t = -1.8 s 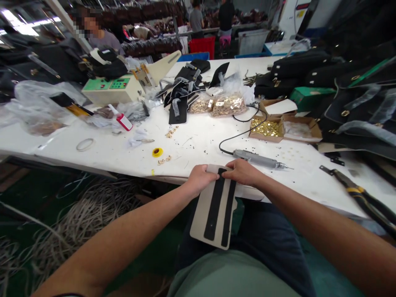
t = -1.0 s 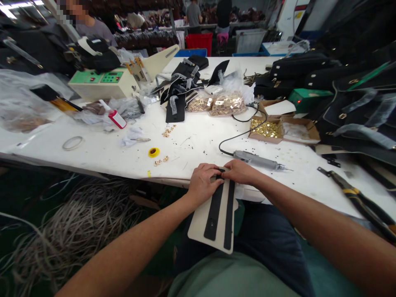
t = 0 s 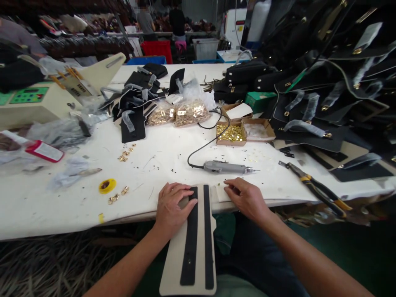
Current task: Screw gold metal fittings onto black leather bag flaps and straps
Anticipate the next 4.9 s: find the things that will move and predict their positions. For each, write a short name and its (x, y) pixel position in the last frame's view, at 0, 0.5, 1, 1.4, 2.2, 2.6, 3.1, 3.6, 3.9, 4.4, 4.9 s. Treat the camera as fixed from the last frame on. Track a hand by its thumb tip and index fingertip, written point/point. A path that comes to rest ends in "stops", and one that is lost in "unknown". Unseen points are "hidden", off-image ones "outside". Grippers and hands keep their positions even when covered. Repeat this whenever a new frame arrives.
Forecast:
right hand: (228, 187)/(224, 184) (220, 184)/(218, 184) (220, 183)/(219, 184) (222, 183)/(218, 185) (229, 185)/(228, 186) (232, 187)/(231, 190) (276, 173)/(275, 171) (269, 168)/(266, 167) (270, 164)/(266, 163) (270, 185)/(267, 183) (226, 184)/(224, 185)

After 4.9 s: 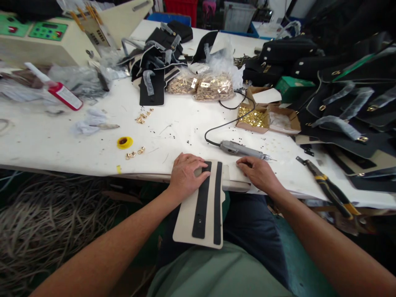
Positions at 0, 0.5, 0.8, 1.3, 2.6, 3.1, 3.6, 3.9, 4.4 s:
right hand: (240, 164)/(236, 165) (239, 164)/(238, 165) (243, 162)/(239, 165) (229, 149)/(232, 143) (239, 173)/(239, 176) (234, 170)/(234, 172) (208, 169)/(207, 173) stops

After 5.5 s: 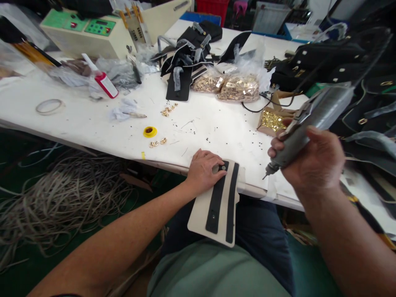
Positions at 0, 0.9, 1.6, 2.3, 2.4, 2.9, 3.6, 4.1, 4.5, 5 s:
grey electric screwdriver: (309, 128) (257, 138) (255, 138) (252, 138) (252, 139) (253, 137) (250, 138) (250, 139) (246, 137) (244, 136)
right hand: (302, 126)/(286, 129) (231, 143)/(235, 154) (228, 144)/(232, 153) (225, 148)/(231, 155) (225, 147)/(232, 155) (227, 147)/(231, 153) (225, 146)/(233, 155) (226, 147)/(234, 154) (224, 146)/(233, 154) (223, 148)/(231, 154)

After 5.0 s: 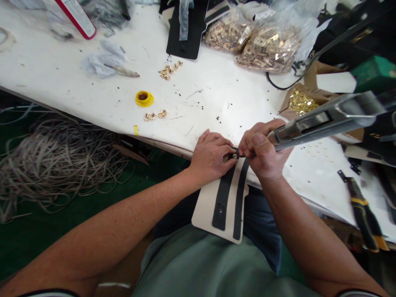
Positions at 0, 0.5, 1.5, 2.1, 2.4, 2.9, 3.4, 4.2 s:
black leather bag flap with beige backing and strap: (221, 199) (220, 199) (220, 199) (220, 193) (221, 192) (235, 210) (245, 218) (258, 223)
grey electric screwdriver: (312, 124) (316, 125) (311, 135) (292, 105) (270, 139) (272, 142) stops
left hand: (236, 160)/(235, 156) (236, 160)/(235, 156) (236, 160)/(233, 150) (235, 162)/(232, 154) (235, 162)/(230, 156) (248, 172)/(243, 162) (255, 184)/(247, 177) (267, 191)/(260, 183)
right hand: (253, 137)/(259, 145) (256, 136)/(261, 143) (255, 134)/(264, 142) (282, 120)/(274, 127) (271, 142)/(273, 133) (249, 195)/(247, 185) (262, 203)/(266, 195) (273, 200)/(274, 191)

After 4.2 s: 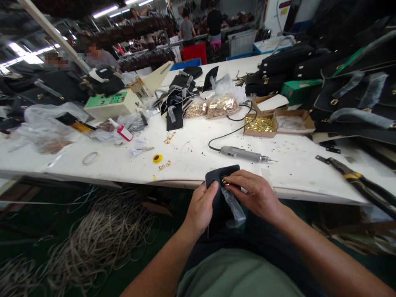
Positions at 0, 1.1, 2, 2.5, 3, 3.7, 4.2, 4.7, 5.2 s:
black leather bag flap with beige backing and strap: (224, 206) (225, 209) (245, 230) (252, 218) (229, 203) (195, 207) (161, 213) (160, 210) (163, 207)
small gold metal fitting: (168, 163) (168, 163) (168, 163) (168, 163) (168, 163) (168, 163) (168, 163) (167, 166) (176, 170)
left hand: (219, 183)/(225, 183) (220, 182)/(226, 181) (226, 193)/(232, 187) (226, 179)/(235, 178) (201, 173)/(203, 169) (194, 221)/(193, 201) (158, 210)/(164, 201) (156, 206)/(164, 202) (160, 205)/(166, 199)
right hand: (228, 188)/(223, 181) (234, 193)/(226, 189) (254, 202)/(252, 206) (261, 184)/(251, 183) (256, 205)/(245, 199) (193, 186)/(193, 183) (167, 168)/(166, 166) (164, 167)/(166, 168) (168, 169)/(175, 170)

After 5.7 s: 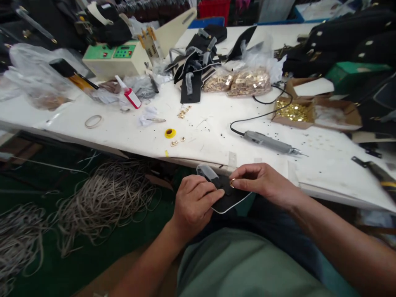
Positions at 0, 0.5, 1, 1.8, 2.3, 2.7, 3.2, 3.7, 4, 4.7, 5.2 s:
black leather bag flap with beige backing and strap: (222, 191) (251, 202) (256, 205) (251, 203) (256, 198) (256, 192) (251, 193) stops
small gold metal fitting: (232, 183) (253, 195) (256, 196) (251, 197) (255, 191) hidden hidden hidden hidden hidden hidden
left hand: (214, 195)/(225, 193) (243, 205)/(253, 203) (248, 205)/(259, 204) (244, 203)/(256, 201) (249, 198)/(259, 198) (258, 174)/(257, 172) (253, 169)/(252, 166) (250, 164)/(247, 149) (251, 168)/(254, 157) (252, 163)/(255, 159) (252, 162)/(254, 159)
right hand: (232, 183)/(230, 182) (258, 195)/(251, 196) (261, 196)/(257, 200) (256, 197)/(257, 189) (270, 211)/(257, 194) (266, 172)/(270, 180) (261, 166)/(260, 169) (259, 163)/(262, 166) (257, 162)/(260, 166) (257, 160)/(257, 150) (323, 153)/(319, 151)

